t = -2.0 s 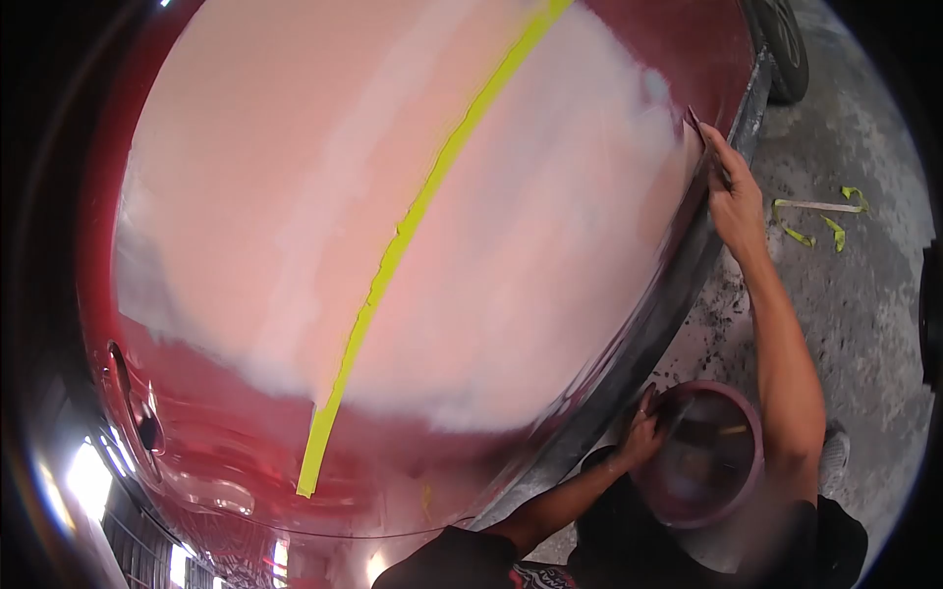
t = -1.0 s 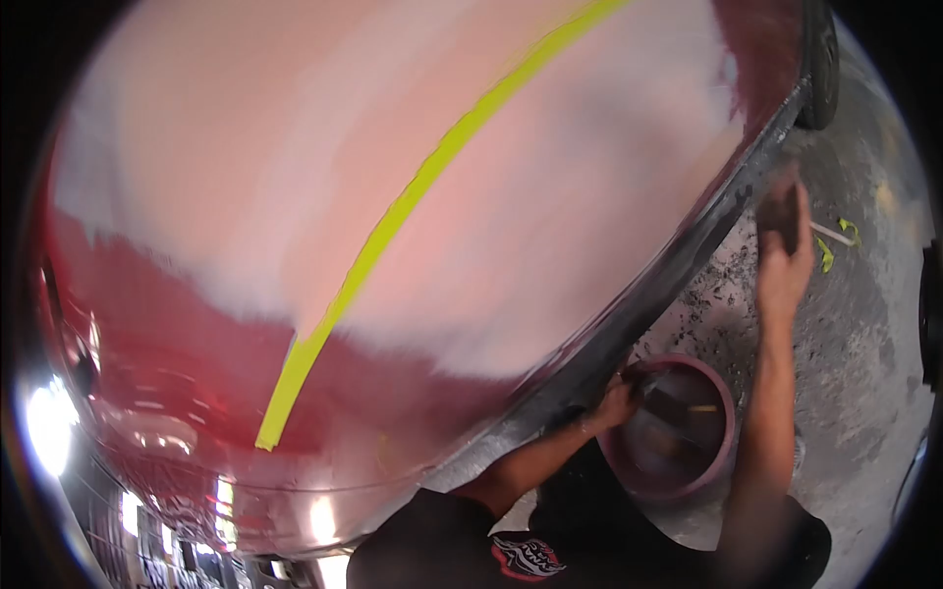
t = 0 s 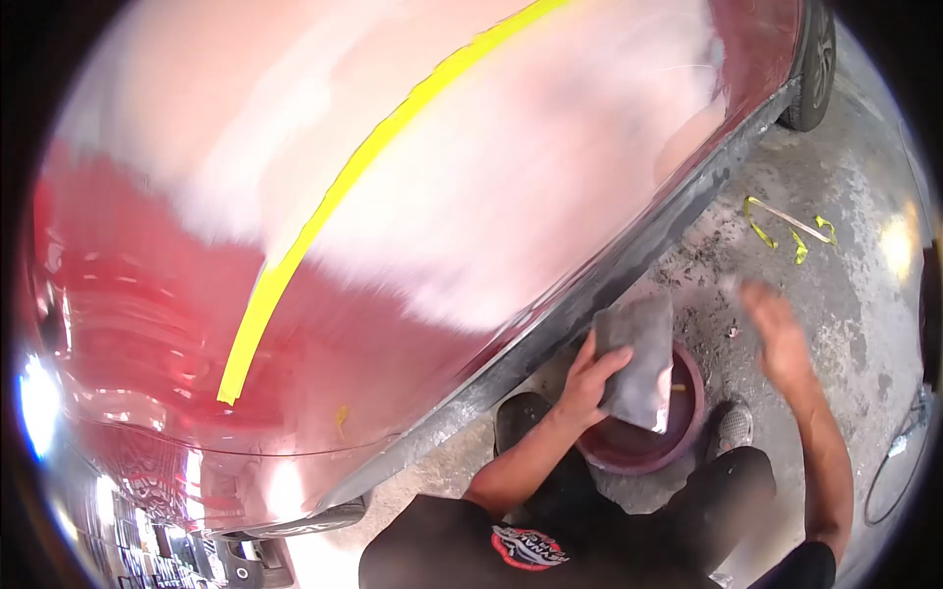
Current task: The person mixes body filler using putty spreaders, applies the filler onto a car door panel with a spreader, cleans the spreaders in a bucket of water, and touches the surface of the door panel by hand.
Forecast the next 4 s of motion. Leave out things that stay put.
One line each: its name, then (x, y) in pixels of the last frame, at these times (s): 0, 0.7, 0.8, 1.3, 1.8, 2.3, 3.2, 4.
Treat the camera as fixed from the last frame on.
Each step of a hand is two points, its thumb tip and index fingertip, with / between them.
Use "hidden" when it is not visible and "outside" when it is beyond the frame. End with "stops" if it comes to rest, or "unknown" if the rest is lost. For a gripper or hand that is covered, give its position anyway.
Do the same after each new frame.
metal putty spreader: (747, 306) (697, 205) (687, 237) (652, 522) (695, 478) (643, 558) (634, 487) (573, 342)
metal putty spreader: (635, 362) (623, 419) (618, 415) (652, 448) (530, 470) (620, 502) (551, 529) (502, 465)
left hand: (628, 350)/(633, 317) (616, 410)/(618, 394) (607, 406)/(612, 393) (650, 440)/(673, 420) (521, 472)/(537, 428) (618, 508)/(622, 462) (547, 522)/(548, 487) (503, 458)/(509, 440)
right hand: (760, 326)/(741, 291) (690, 216)/(689, 179) (691, 263)/(689, 216) (646, 537)/(659, 506) (693, 504)/(671, 468) (641, 568)/(626, 548) (658, 499)/(644, 472) (565, 375)/(576, 321)

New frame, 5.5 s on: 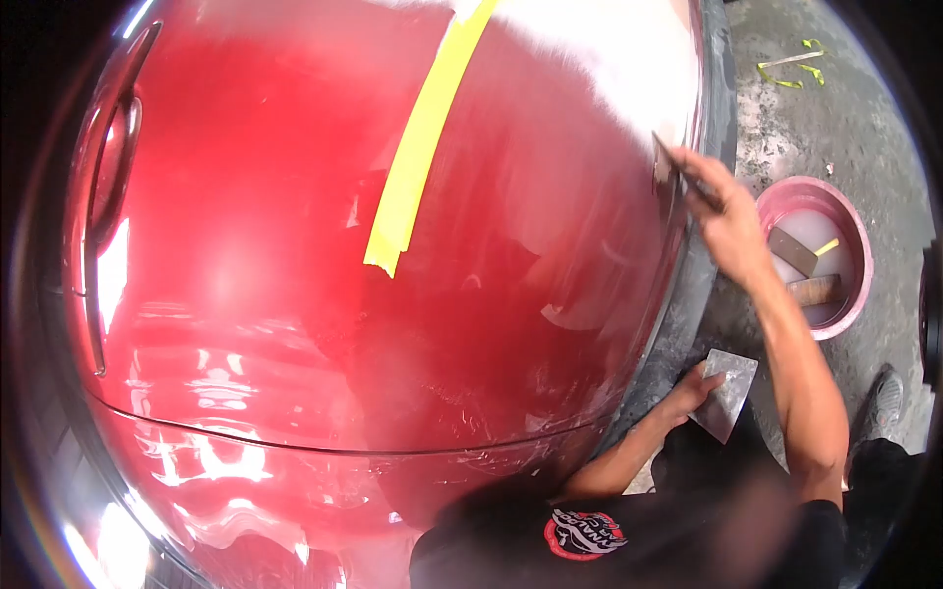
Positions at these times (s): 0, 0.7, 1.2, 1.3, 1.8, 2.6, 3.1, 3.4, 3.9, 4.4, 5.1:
metal putty spreader: (685, 172) (678, 187) (694, 137) (688, 156) (724, 195) (688, 133) (703, 228) (675, 146) (697, 134) (673, 263) (656, 272)
right hand: (696, 202)/(679, 153) (691, 222)/(681, 162) (708, 161)/(684, 117) (704, 188)/(679, 141) (732, 223)/(716, 165) (706, 167)/(686, 119) (719, 258)/(687, 199) (696, 189)/(674, 130) (712, 165)/(691, 110) (691, 306)/(662, 243) (665, 311)/(647, 240)

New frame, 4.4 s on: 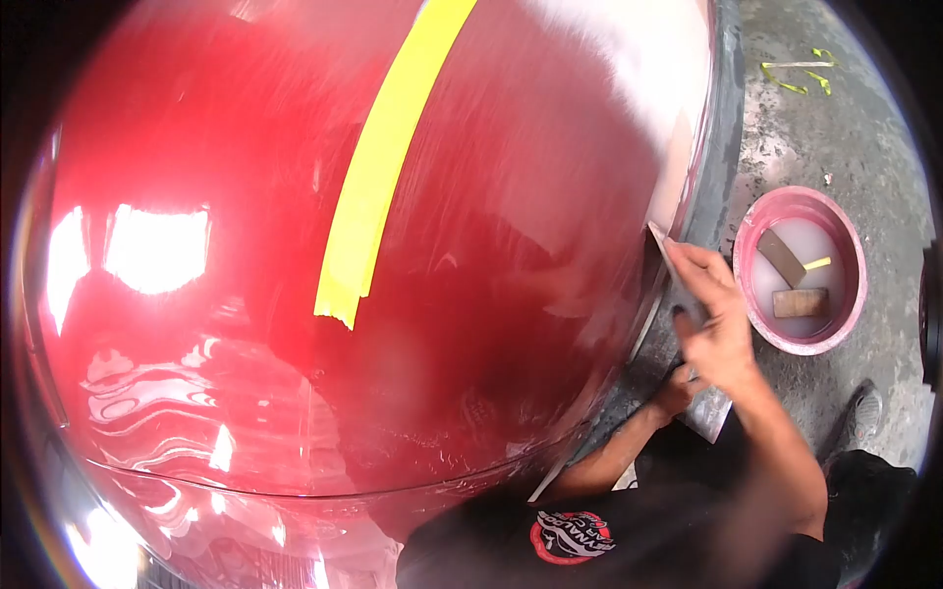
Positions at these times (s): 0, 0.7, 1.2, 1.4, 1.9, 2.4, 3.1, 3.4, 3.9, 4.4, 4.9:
metal putty spreader: (676, 272) (657, 281) (746, 138) (731, 123) (784, 247) (922, 371) (857, 313) (892, 243) (898, 323) (863, 357) (901, 302)
metal putty spreader: (709, 414) (714, 397) (713, 396) (715, 397) (715, 399) (736, 387) (835, 369) (837, 342) (892, 264) (821, 276) (867, 358)
left hand: (711, 377)/(714, 362) (711, 379)/(715, 365) (714, 379)/(719, 363) (715, 380)/(719, 366) (717, 384)/(724, 369) (731, 368)/(741, 351) (836, 355)/(808, 318) (834, 321)/(813, 303) (892, 281)/(882, 227) (826, 285)/(806, 245) (874, 334)/(858, 285)
right hand: (690, 320)/(667, 249) (661, 323)/(652, 246) (748, 149)/(744, 120) (730, 131)/(724, 96) (784, 270)/(784, 220) unknown

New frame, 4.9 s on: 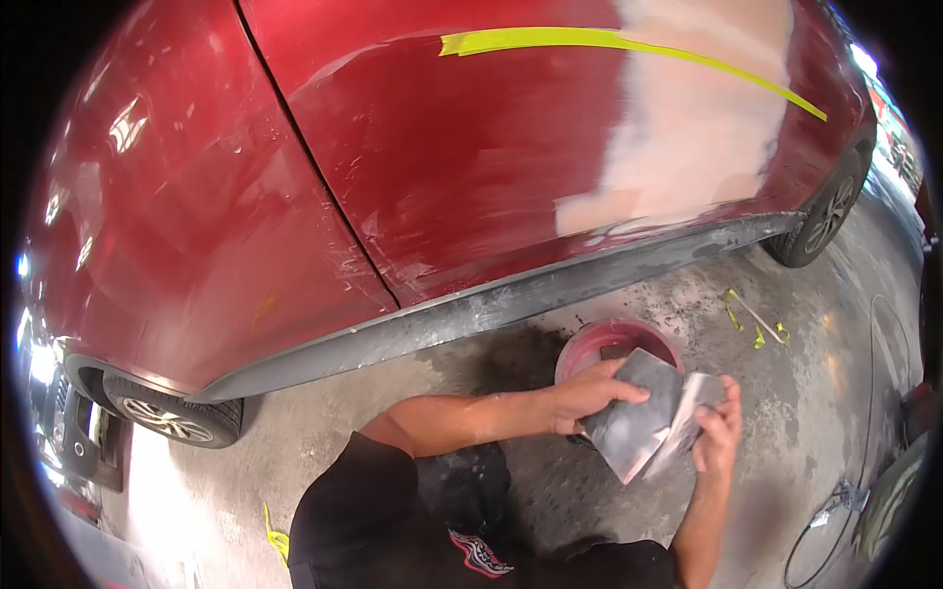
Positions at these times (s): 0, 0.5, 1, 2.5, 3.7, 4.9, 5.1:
metal putty spreader: (688, 420) (711, 406) (640, 394) (714, 355) (663, 54) (684, 70) (681, 40)
metal putty spreader: (634, 414) (614, 328) (620, 337) (651, 320) (636, 373) stops
left hand: (649, 390)/(657, 365) (612, 310)/(611, 295) (625, 340)/(629, 304) (646, 326)/(647, 306) (645, 375)/(646, 361) stops
right hand: (701, 411)/(717, 374) (705, 415)/(708, 409) (636, 411)/(630, 368) (714, 384)/(716, 337) (651, 75)/(634, 35) (684, 104)/(656, 48) (703, 81)/(670, 16)

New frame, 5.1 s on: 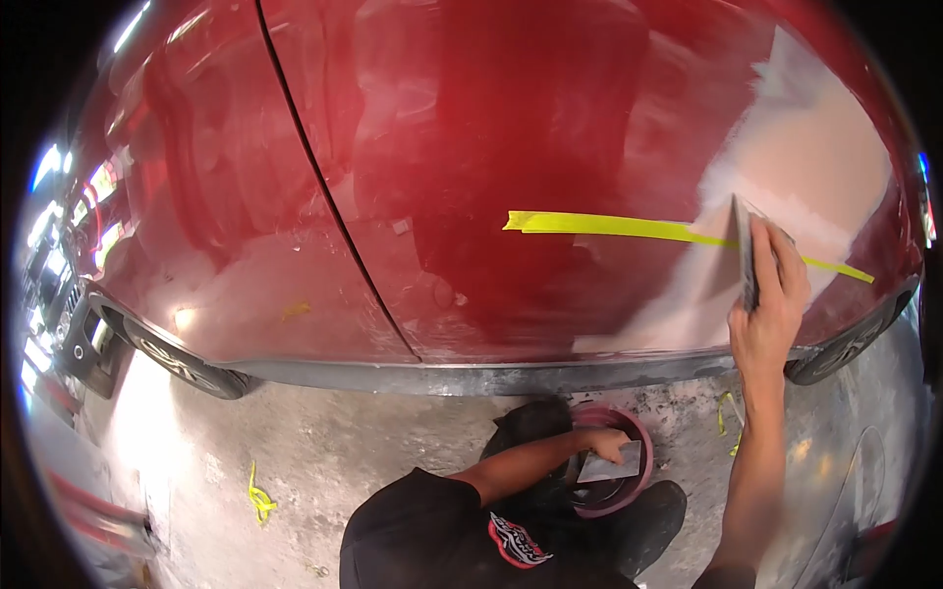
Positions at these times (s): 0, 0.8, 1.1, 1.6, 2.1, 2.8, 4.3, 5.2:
metal putty spreader: (756, 250) (765, 285) (765, 267) (792, 263) (795, 270) (797, 288) (816, 285) (845, 286)
metal putty spreader: (610, 461) (605, 463) (605, 463) (594, 470) (518, 457) (520, 456) stops
left hand: (618, 466)/(625, 459) (610, 466)/(619, 453) (615, 467)/(619, 455) (601, 465)/(609, 450) (521, 443)/(532, 441) (523, 443)/(534, 441) (535, 445)/(545, 445) (533, 445)/(540, 443)
right hand: (754, 295)/(759, 225) (754, 308)/(768, 264) (747, 295)/(767, 242) (778, 292)/(796, 244) (778, 287)/(796, 244) (781, 308)/(800, 271) (803, 304)/(818, 271) (832, 308)/(848, 274)

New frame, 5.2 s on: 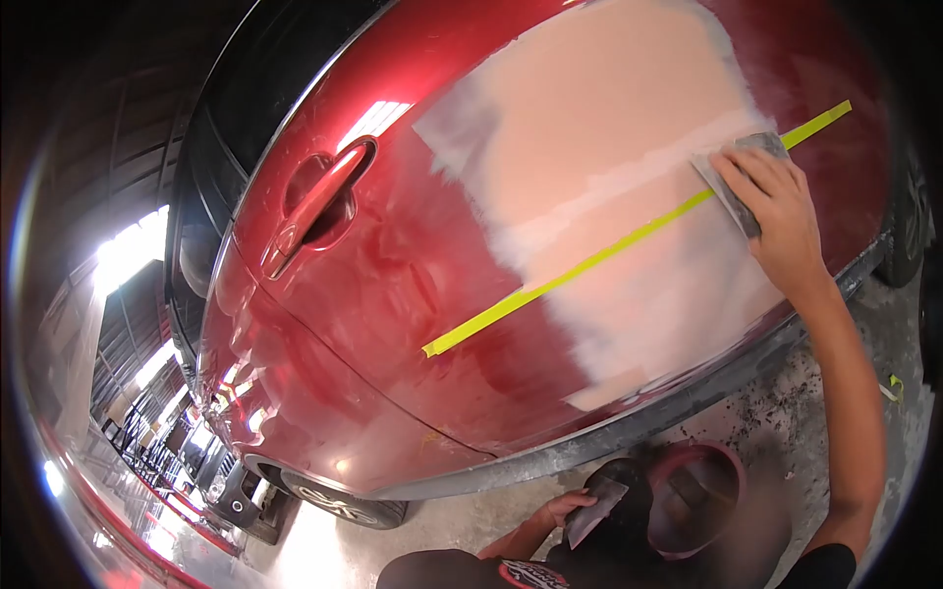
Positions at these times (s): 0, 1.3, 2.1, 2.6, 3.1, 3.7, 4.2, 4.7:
metal putty spreader: (741, 178) (752, 163) (769, 163) (770, 159) (781, 154) (786, 151) (799, 152) (795, 184)
right hand: (759, 214)/(721, 166) (774, 191)/(740, 142) (784, 201)/(752, 155) (789, 187)/(759, 140) (801, 192)/(766, 141) (811, 185)/(774, 137) (821, 186)/(786, 135) (817, 218)/(787, 168)

